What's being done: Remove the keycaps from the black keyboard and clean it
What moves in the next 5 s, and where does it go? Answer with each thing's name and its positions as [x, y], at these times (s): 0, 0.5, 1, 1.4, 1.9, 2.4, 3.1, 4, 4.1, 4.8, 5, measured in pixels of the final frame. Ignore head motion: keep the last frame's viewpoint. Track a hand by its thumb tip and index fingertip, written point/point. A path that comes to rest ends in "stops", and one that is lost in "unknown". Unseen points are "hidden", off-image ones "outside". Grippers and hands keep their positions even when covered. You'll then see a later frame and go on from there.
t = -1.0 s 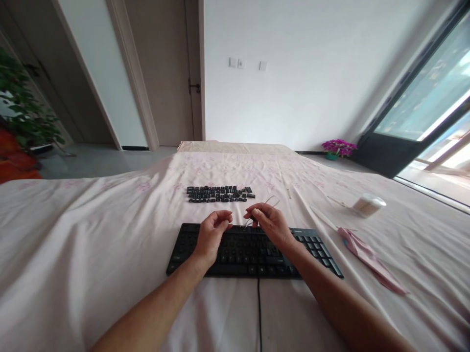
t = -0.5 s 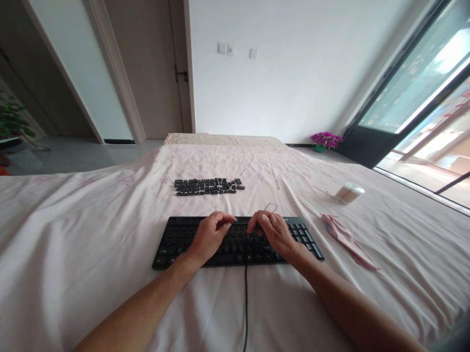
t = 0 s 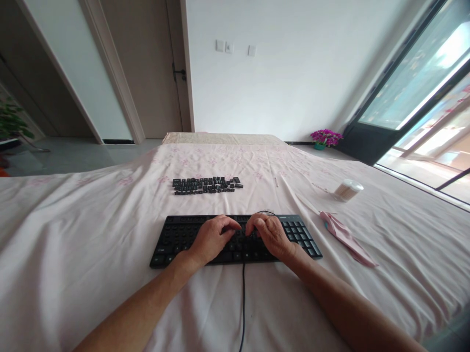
wire keycap puller: [255, 231] [254, 233] [256, 234] [258, 234] [252, 217] [250, 204] hidden [243, 177] [252, 191] [262, 230] [262, 232]
black keycap: hidden hidden hidden hidden [245, 221] [241, 208] [229, 177] hidden hidden hidden hidden
left hand: [233, 230]/[241, 229] [240, 239]/[248, 236] [256, 235]/[250, 242] [250, 233]/[252, 233] [244, 225]/[242, 209] [240, 223]/[239, 206] [237, 226]/[246, 218] [238, 227]/[246, 220] [238, 227]/[247, 222] [245, 236]/[255, 227] [245, 236]/[254, 232]
right hand: [255, 217]/[249, 237] [255, 222]/[248, 241] [261, 230]/[254, 243] [267, 224]/[251, 232] [252, 217]/[245, 217] [247, 206]/[243, 207] [230, 173]/[229, 174] [237, 166]/[233, 181] [247, 177]/[240, 188] [264, 220]/[257, 234] [260, 223]/[254, 237]

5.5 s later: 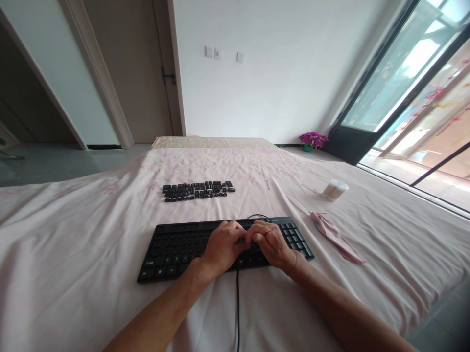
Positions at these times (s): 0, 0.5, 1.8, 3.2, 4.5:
black keyboard: [227, 246] [227, 246] [227, 246] [227, 246] [234, 232]
left hand: [251, 243]/[249, 245] [253, 239]/[249, 246] [229, 225]/[229, 208] [229, 222]/[231, 211] [186, 265]/[181, 231]
right hand: [254, 232]/[249, 247] [259, 236]/[252, 248] [234, 181]/[233, 183] [229, 184]/[232, 188] [294, 219]/[291, 218]

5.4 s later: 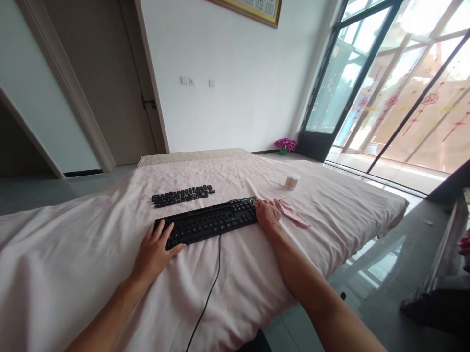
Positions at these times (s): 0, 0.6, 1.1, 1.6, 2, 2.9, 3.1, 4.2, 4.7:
wire keycap puller: [257, 203] [250, 197] [178, 216] [159, 228] hidden hidden hidden [168, 199] hidden
black keycap: hidden hidden hidden hidden hidden hidden hidden [158, 207] [155, 189]
left hand: [181, 243]/[172, 223] [175, 245]/[177, 233] [147, 236]/[154, 230] [146, 239]/[155, 232] [148, 245]/[157, 236] [160, 237]/[161, 242] [160, 235]/[162, 238] [150, 229]/[146, 217] [148, 233]/[154, 221]
right hand: [255, 202]/[256, 201] [248, 198]/[247, 196] [172, 205]/[170, 216] [157, 217]/[149, 217] [152, 223]/[140, 227] [155, 222]/[142, 218] [155, 223]/[143, 219] [161, 203]/[164, 204] [159, 186]/[159, 187]

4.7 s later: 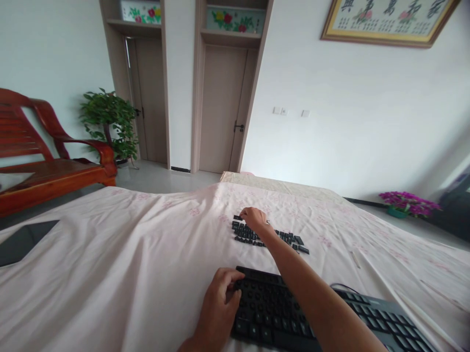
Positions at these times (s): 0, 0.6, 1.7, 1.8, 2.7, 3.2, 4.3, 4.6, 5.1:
wire keycap puller: hidden hidden [270, 319] [270, 316] [270, 293] [270, 282] hidden hidden hidden
black keycap: hidden hidden hidden hidden hidden [262, 284] [245, 218] [244, 221] [243, 222]
left hand: [237, 294]/[245, 278] [236, 293]/[246, 280] [257, 310]/[256, 320] [256, 313]/[254, 320] [270, 316]/[269, 323] [259, 298]/[254, 268] [240, 277]/[245, 259] stops
right hand: [244, 216]/[241, 216] [241, 212]/[242, 218] [259, 308]/[253, 316] [255, 312]/[250, 323] [278, 310]/[268, 319] [274, 277]/[261, 267] [248, 218]/[248, 219] stops

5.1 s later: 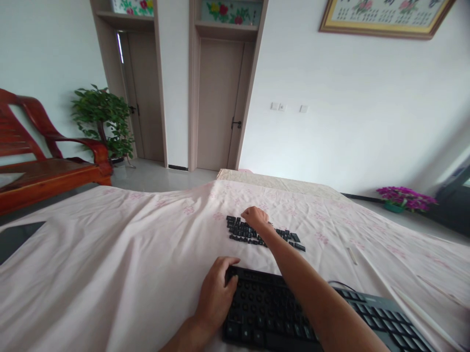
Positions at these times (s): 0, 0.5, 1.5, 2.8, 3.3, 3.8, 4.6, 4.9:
wire keycap puller: hidden [271, 258] hidden [261, 291] hidden hidden [280, 267] [292, 307]
black keycap: hidden hidden hidden [254, 294] [249, 220] [243, 220] stops
left hand: [232, 279]/[239, 261] [236, 282]/[248, 275] [266, 333]/[264, 324] [251, 291]/[245, 266] [237, 287]/[244, 266] [238, 286]/[244, 265] [246, 294]/[258, 283] [255, 306]/[268, 306]
right hand: [244, 216]/[245, 218] [264, 239]/[254, 246] [257, 319]/[252, 331] [258, 295]/[256, 296] [253, 219]/[252, 219] [247, 219]/[245, 218] [276, 246]/[262, 255] [288, 299]/[269, 307]

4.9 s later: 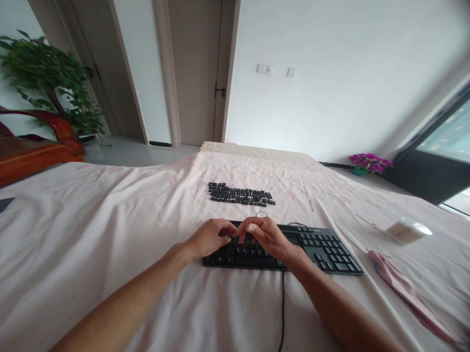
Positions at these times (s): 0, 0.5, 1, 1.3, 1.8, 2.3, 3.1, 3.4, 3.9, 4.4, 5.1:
wire keycap puller: [250, 232] [241, 249] hidden hidden hidden [240, 227] hidden hidden hidden [261, 233] hidden
black keycap: hidden hidden hidden hidden hidden [233, 228] [229, 182] stops
left hand: [228, 239]/[238, 238] [238, 254]/[235, 250] [239, 254]/[238, 250] [245, 251]/[240, 253] [241, 239]/[240, 239] [234, 235]/[234, 212] [231, 236]/[239, 222] [231, 235]/[240, 223] [232, 235]/[240, 224] [235, 246]/[245, 239] [248, 257]/[240, 252]
right hand: [246, 225]/[235, 236] [234, 247]/[229, 254] [234, 248]/[232, 253] [239, 244]/[235, 252] [248, 235]/[237, 237] [237, 232]/[235, 233] [232, 182]/[232, 182] [231, 184]/[231, 184] [237, 173]/[237, 182] [255, 227]/[254, 224] [241, 248]/[241, 250]

